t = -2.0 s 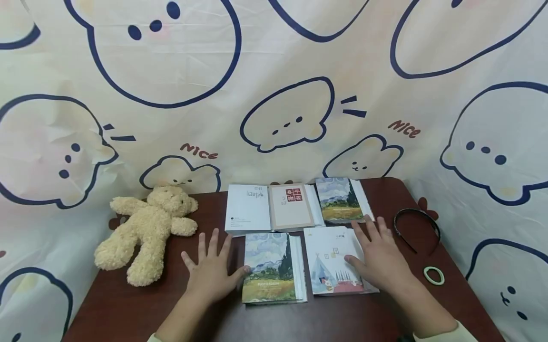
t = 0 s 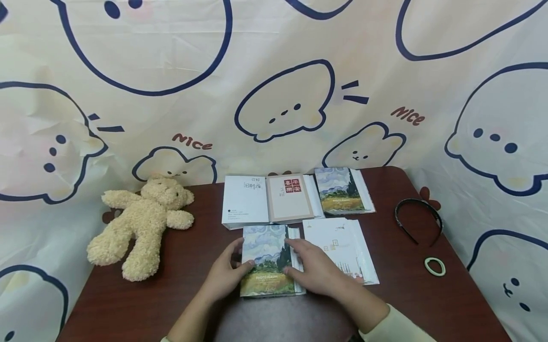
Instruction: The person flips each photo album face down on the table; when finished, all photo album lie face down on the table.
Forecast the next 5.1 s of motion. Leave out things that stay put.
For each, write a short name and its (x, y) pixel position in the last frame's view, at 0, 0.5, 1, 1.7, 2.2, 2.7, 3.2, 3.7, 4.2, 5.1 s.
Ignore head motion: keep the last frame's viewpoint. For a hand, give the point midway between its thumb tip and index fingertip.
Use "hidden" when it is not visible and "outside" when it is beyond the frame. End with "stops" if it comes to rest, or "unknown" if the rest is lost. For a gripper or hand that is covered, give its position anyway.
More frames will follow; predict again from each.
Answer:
landscape painting photo album with green spine: (271, 260) (271, 260) (270, 260) (264, 259) (262, 259) (261, 257) (258, 257) (258, 256) (256, 256) (270, 255)
left hand: (244, 249) (243, 251) (241, 250) (239, 246) (238, 246) (234, 244) (233, 248) (236, 247) (240, 248) (255, 248)
right hand: (279, 253) (274, 257) (273, 258) (267, 260) (263, 259) (260, 257) (258, 257) (256, 256) (257, 249) (271, 242)

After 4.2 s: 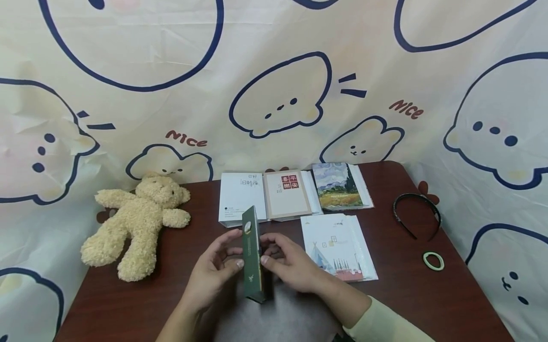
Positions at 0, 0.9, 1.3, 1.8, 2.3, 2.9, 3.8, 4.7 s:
landscape painting photo album with green spine: (253, 255) (268, 254) (272, 254) (276, 256) (280, 257) (276, 259) (267, 260) (265, 260)
left hand: (237, 247) (252, 247) (257, 251) (262, 255) (266, 257) (261, 260) (253, 263) (250, 263)
right hand: (255, 248) (268, 241) (276, 239) (283, 238) (290, 243) (287, 248) (280, 249) (281, 251)

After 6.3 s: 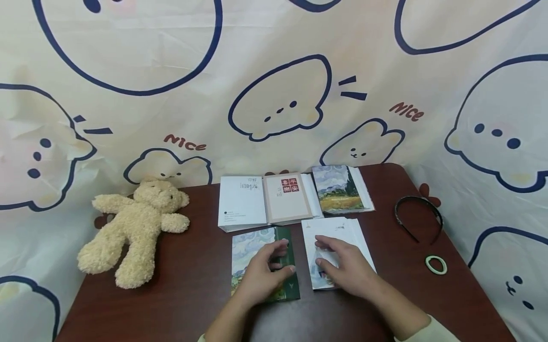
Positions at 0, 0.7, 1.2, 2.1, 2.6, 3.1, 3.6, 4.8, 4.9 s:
white and pale blue illustrated photo album: (338, 252) (338, 252) (338, 252) (336, 254) (334, 253) (331, 252) (327, 250) (317, 249) (316, 250)
left hand: (286, 253) (301, 254) (308, 256) (307, 255) (305, 253) (302, 252) (299, 249) stops
right hand: (311, 249) (337, 250) (344, 251) (344, 255) (342, 254) (340, 254) (336, 254) (322, 252) (320, 253)

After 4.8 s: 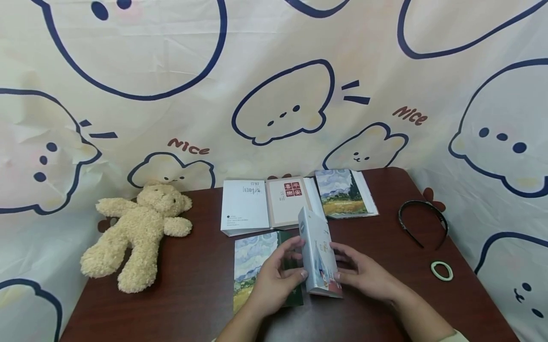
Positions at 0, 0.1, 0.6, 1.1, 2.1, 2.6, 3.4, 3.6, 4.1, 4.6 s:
white and pale blue illustrated photo album: (320, 254) (319, 254) (315, 254) (312, 254) (328, 250) (333, 249) (341, 250) (343, 250) (349, 253) (351, 254)
left hand: (299, 254) (299, 254) (300, 255) (297, 253) (313, 259) (321, 269) (325, 276) (326, 277) stops
right hand: (325, 257) (324, 258) (319, 260) (315, 262) (329, 248) (338, 243) (353, 240) (356, 240) (365, 243) (369, 245)

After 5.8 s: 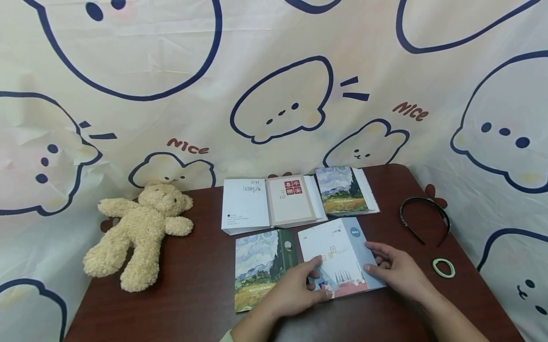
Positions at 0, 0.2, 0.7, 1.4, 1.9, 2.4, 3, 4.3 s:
left hand: (321, 275) (319, 274) (316, 274) (320, 271) (321, 263) (322, 253) (320, 236) (322, 210)
right hand: (360, 256) (358, 258) (354, 260) (353, 259) (351, 251) (347, 239) (350, 222) (352, 204)

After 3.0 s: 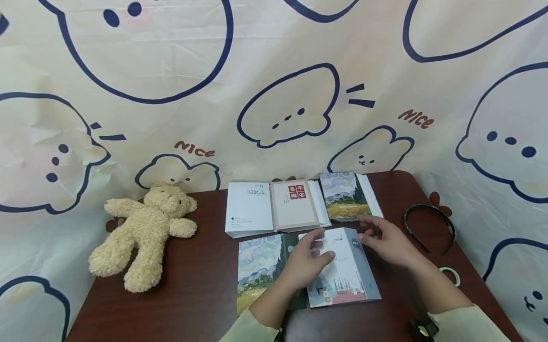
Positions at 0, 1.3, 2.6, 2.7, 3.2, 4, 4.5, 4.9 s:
landscape painting photo album with green spine: (350, 197) (348, 196) (347, 195) (347, 195) (346, 195) (344, 192) (342, 190) (341, 188)
left hand: (324, 241) (326, 214) (327, 208) (328, 208) (328, 207) (327, 205) (325, 203) (326, 200)
right hand: (354, 227) (356, 209) (353, 203) (354, 203) (353, 204) (353, 201) (350, 200) (347, 199)

